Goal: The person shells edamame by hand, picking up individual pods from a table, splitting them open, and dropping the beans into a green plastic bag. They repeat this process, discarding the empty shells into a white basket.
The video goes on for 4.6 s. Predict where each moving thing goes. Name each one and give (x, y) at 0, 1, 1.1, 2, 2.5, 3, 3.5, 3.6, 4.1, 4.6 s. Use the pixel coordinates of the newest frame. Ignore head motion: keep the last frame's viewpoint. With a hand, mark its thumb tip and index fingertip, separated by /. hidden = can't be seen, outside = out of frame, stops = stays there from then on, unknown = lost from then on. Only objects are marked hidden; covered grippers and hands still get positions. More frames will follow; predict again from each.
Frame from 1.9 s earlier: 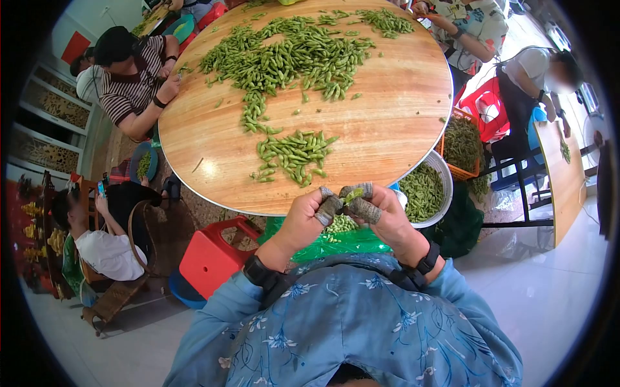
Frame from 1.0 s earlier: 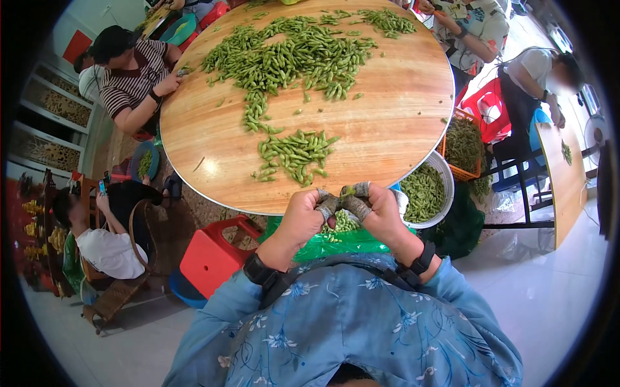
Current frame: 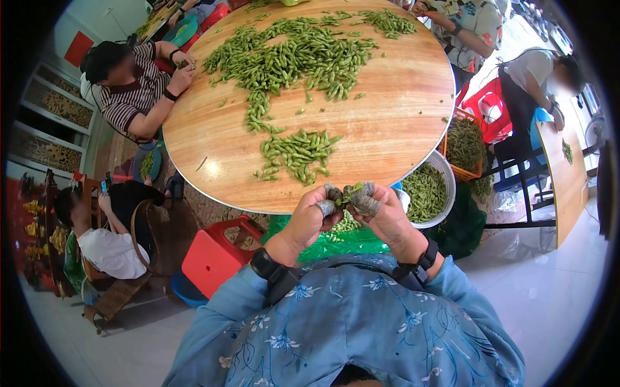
green edamame pod: hidden hidden hidden hidden hidden hidden (349, 186) (347, 190) (349, 200) (349, 194)
left hand: (334, 204)/(342, 198) (341, 205)/(337, 201) (341, 206)/(337, 202) (336, 206)/(339, 203) (332, 206)/(334, 198) (321, 167)/(318, 163) (337, 190)/(342, 194) (337, 193)/(340, 198) (333, 208)/(337, 208) (334, 204)/(335, 197)
right hand: (358, 195)/(352, 194) (352, 207)/(346, 204) (353, 208)/(347, 205) (353, 205)/(348, 203) (417, 195)/(422, 185) (433, 201)/(435, 198) (364, 193)/(353, 188) (362, 195)/(352, 192) (356, 203)/(352, 205) (355, 197)/(351, 199)

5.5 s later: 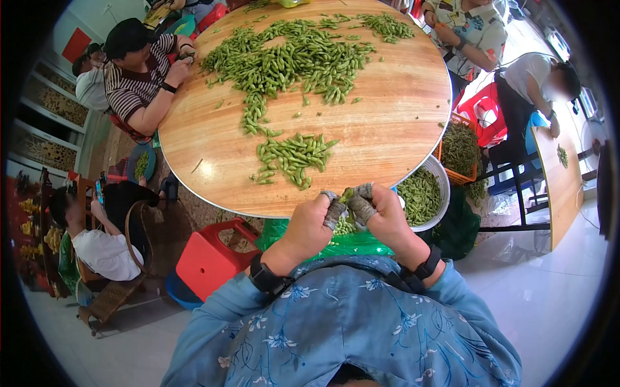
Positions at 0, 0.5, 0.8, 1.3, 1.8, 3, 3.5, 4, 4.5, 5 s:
green edamame pod: (347, 196) (345, 199) (346, 199) (339, 217) (345, 224) (369, 202) (374, 199) (365, 213) hidden hidden
left hand: (336, 212)/(336, 203) (334, 210)/(336, 202) (336, 202)/(339, 202) (336, 223)/(340, 227) (342, 218)/(348, 222) (365, 204)/(360, 190) (370, 203)/(368, 194) (356, 213)/(361, 205) (323, 197)/(320, 187) (311, 179)/(308, 174)
right hand: (351, 201)/(349, 201) (348, 206)/(345, 206) (350, 205)/(347, 203) (350, 227)/(348, 224) (355, 228)/(355, 225) (375, 209)/(369, 204) (380, 200)/(376, 199) (368, 214)/(368, 213) (441, 202)/(443, 201) (372, 202)/(371, 197)

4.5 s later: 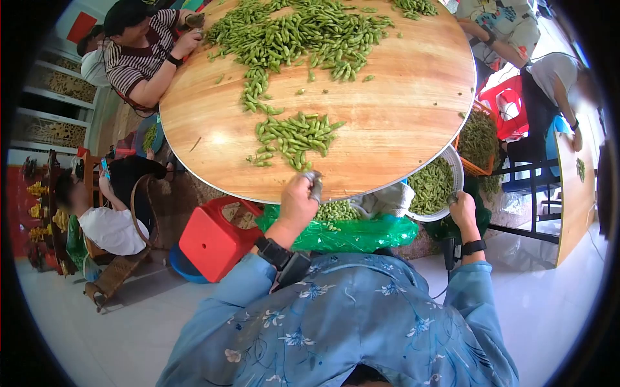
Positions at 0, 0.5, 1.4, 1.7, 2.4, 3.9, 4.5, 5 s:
green edamame pod: hidden (312, 175) (299, 195) (314, 196) (360, 197) (349, 211) (352, 211) (354, 209)
left hand: (320, 187)/(319, 176) (310, 166)/(307, 161) (293, 186)/(292, 178) (345, 209)/(345, 193) (342, 204)/(341, 191) (334, 226)/(331, 215) (321, 228)/(330, 216) (322, 228)/(332, 212)
right hand: (452, 202)/(455, 200) (374, 199)/(374, 193) (340, 190)/(336, 186) (351, 191)/(350, 172) (366, 208)/(363, 194) (364, 218)/(357, 221) (364, 216)/(360, 217) (360, 219)/(355, 216)

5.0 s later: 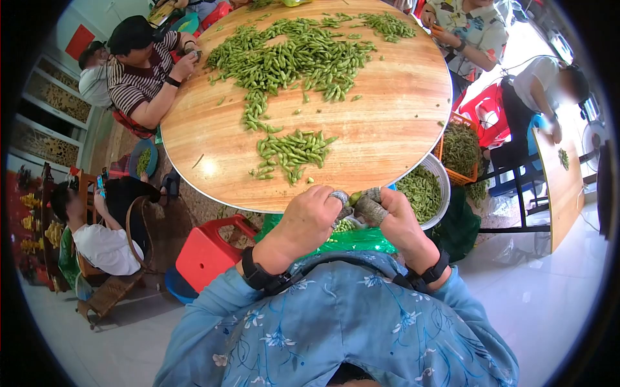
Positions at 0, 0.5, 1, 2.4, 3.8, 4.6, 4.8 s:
left hand: (328, 217)/(337, 201) (327, 221)/(334, 210) (328, 221)/(334, 209) (339, 206)/(341, 202) (344, 207)/(346, 210) (344, 208)/(345, 213) (344, 207)/(340, 204)

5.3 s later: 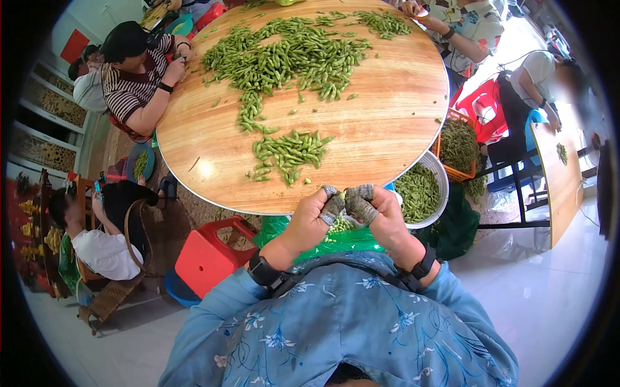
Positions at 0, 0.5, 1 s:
green edamame pod: (342, 195) (335, 200) (389, 187)
left hand: (340, 206)/(342, 201) (327, 199)/(330, 199) (334, 217)/(341, 205)
right hand: (352, 203)/(346, 199) (347, 211)/(344, 201) (390, 198)/(392, 189)

